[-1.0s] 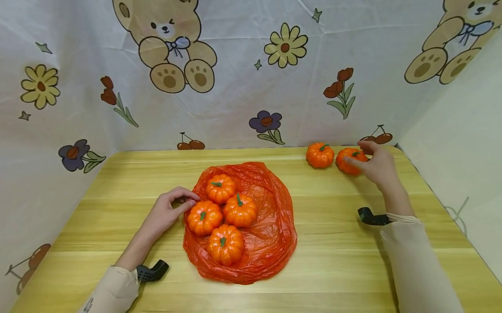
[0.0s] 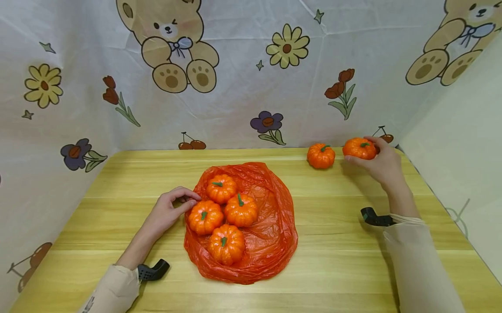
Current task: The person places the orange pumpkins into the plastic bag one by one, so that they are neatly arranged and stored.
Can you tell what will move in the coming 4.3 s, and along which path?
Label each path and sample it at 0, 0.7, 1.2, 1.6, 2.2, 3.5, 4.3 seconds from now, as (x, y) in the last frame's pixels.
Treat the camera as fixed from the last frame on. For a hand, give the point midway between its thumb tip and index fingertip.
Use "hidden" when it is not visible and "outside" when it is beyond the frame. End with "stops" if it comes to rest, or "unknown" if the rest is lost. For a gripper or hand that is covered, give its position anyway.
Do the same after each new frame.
small orange pumpkin: (359, 150) (330, 147) (287, 158) (265, 168) (257, 178) (255, 184) (256, 185)
right hand: (360, 146) (328, 145) (285, 158) (263, 169) (254, 178) (253, 178) (268, 158)

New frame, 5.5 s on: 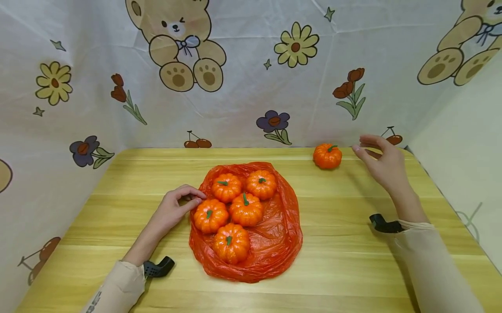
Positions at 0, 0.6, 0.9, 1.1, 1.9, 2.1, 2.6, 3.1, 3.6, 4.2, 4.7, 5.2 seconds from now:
small orange pumpkin: (327, 156) (327, 156) (326, 157) (323, 156) (320, 158) (321, 163) (324, 184) (312, 193) (291, 215) (278, 227) stops
right hand: (360, 143) (343, 154) (334, 154) (329, 155) (327, 159) (328, 164) (330, 184) (317, 196) (297, 217) (284, 229) (280, 229) (298, 200)

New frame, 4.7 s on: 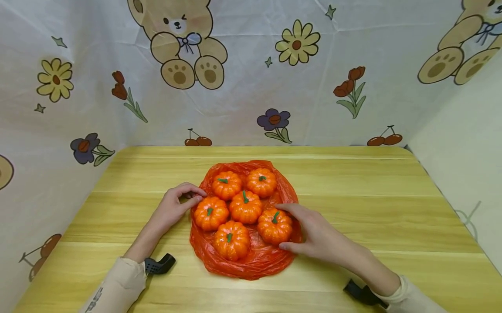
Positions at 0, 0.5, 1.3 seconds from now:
right hand: (280, 227) (298, 198) unknown

